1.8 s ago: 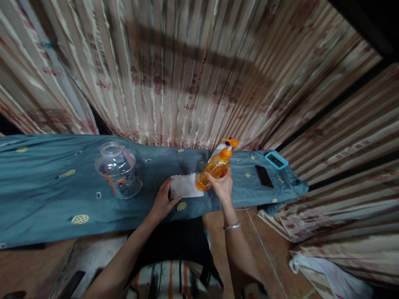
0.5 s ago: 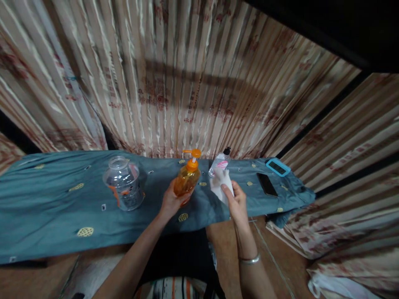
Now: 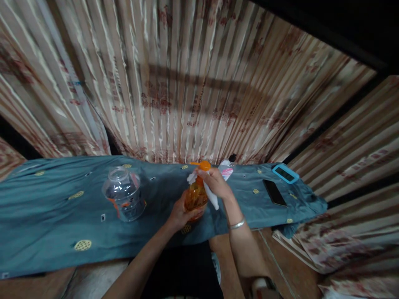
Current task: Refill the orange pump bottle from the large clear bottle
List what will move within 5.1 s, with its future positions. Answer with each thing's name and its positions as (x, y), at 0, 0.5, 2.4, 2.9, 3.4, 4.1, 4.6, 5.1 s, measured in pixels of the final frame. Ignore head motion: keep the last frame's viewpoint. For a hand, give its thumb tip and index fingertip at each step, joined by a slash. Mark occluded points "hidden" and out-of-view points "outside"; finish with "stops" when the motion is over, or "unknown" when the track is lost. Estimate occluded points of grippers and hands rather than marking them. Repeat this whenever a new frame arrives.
orange pump bottle: (197, 191) (200, 186) (202, 191) (204, 187) (203, 192) (200, 197) (201, 202) (197, 196)
white paper tissue: (209, 193) (207, 194) (196, 177) (212, 193) (214, 189) (215, 201) (208, 235) (213, 208)
left hand: (201, 208)/(196, 194) (198, 205)/(194, 190) (209, 212)/(199, 187) (210, 197)/(203, 183) (208, 211)/(202, 183) (208, 222)/(188, 191) (205, 222)/(191, 196) (202, 212)/(188, 191)
right hand: (197, 171)/(194, 178) (191, 197)/(211, 180) (201, 163)/(204, 176) (210, 194)/(215, 181) (208, 167)/(202, 174) (216, 176)/(208, 187) (210, 205)/(201, 211) (217, 192)/(209, 192)

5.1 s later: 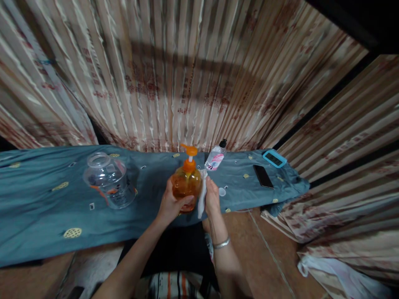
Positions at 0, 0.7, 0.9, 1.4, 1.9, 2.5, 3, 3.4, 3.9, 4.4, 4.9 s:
orange pump bottle: (187, 182) (181, 178) (184, 178) (185, 185) (186, 184) (185, 179) (197, 172) (214, 163) (220, 162) stops
white paper tissue: (203, 192) (178, 192) (180, 189) (192, 176) (194, 198) (194, 194) (197, 199) (208, 188) (214, 183) (214, 183) (206, 189)
left hand: (192, 196)/(179, 178) (190, 195)/(177, 177) (188, 193)/(178, 176) (193, 200)/(182, 180) (195, 197)/(178, 178) (186, 201)/(173, 182) (195, 192)/(188, 179) (207, 185)/(207, 172) (211, 182)/(208, 170) (210, 181)/(208, 172) (195, 192)/(191, 179)
right hand: (206, 177)/(199, 178) (189, 175)/(192, 161) (184, 188)/(198, 167) (193, 145)/(188, 162) (205, 175)/(194, 172) (188, 202)/(193, 188) (198, 200)/(204, 188) (204, 193)/(214, 188) (209, 190)/(217, 185) (209, 189)/(217, 184) (207, 192)/(214, 186)

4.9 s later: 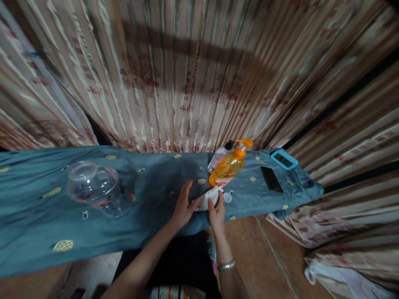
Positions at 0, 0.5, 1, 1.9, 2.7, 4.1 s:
white paper tissue: (208, 199) (183, 220) (184, 219) (184, 219) (184, 219) (188, 181)
large clear plastic bottle: (99, 190) (99, 190) (105, 188) (157, 197) (162, 200) (158, 194)
white bottle cap: (228, 198) (228, 198) (226, 198) (183, 191) (178, 198) (171, 171)
left hand: (197, 198)/(192, 183) (105, 234)/(51, 221) (130, 202)/(104, 193) (153, 211)/(141, 195) (154, 213)/(146, 195) (159, 212)/(144, 193)
right hand: (210, 198)/(217, 190) (191, 203)/(192, 194) (220, 198)/(230, 190) (177, 198)/(180, 175) (174, 211)/(174, 197) (190, 180)/(183, 174)

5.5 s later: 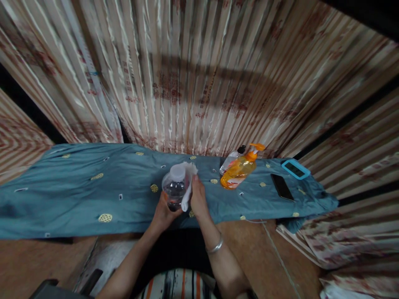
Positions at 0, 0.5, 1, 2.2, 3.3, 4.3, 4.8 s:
white paper tissue: (189, 184) (187, 195) (188, 191) (188, 204) (194, 188) (181, 217) (192, 199)
large clear plastic bottle: hidden hidden hidden (185, 185) (184, 184) (167, 183) (159, 176)
white bottle cap: hidden hidden hidden (188, 168) (185, 165) (158, 153) (160, 156)
right hand: (193, 175)/(181, 173) (176, 200)/(184, 183) (195, 182)/(185, 175) (196, 191)/(188, 185) (192, 190)/(191, 181) (185, 188)/(167, 189) (193, 193)/(189, 197)

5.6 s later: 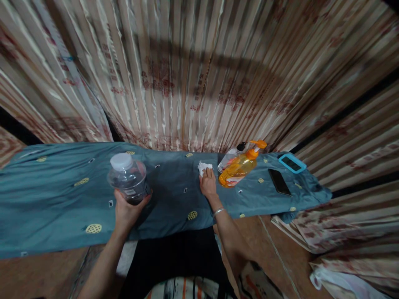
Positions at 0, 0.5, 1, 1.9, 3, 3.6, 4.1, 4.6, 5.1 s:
white paper tissue: (204, 169) (183, 165) (160, 193) (164, 204) (205, 168) (155, 200) (221, 197) (207, 171) (157, 176)
right hand: (198, 175)/(201, 170) (176, 172)/(177, 166) (160, 207)/(158, 198) (165, 220)/(161, 208) (198, 173)/(201, 166) (150, 215)/(150, 200) (222, 206)/(219, 196) (199, 172)/(203, 166) (153, 187)/(151, 180)

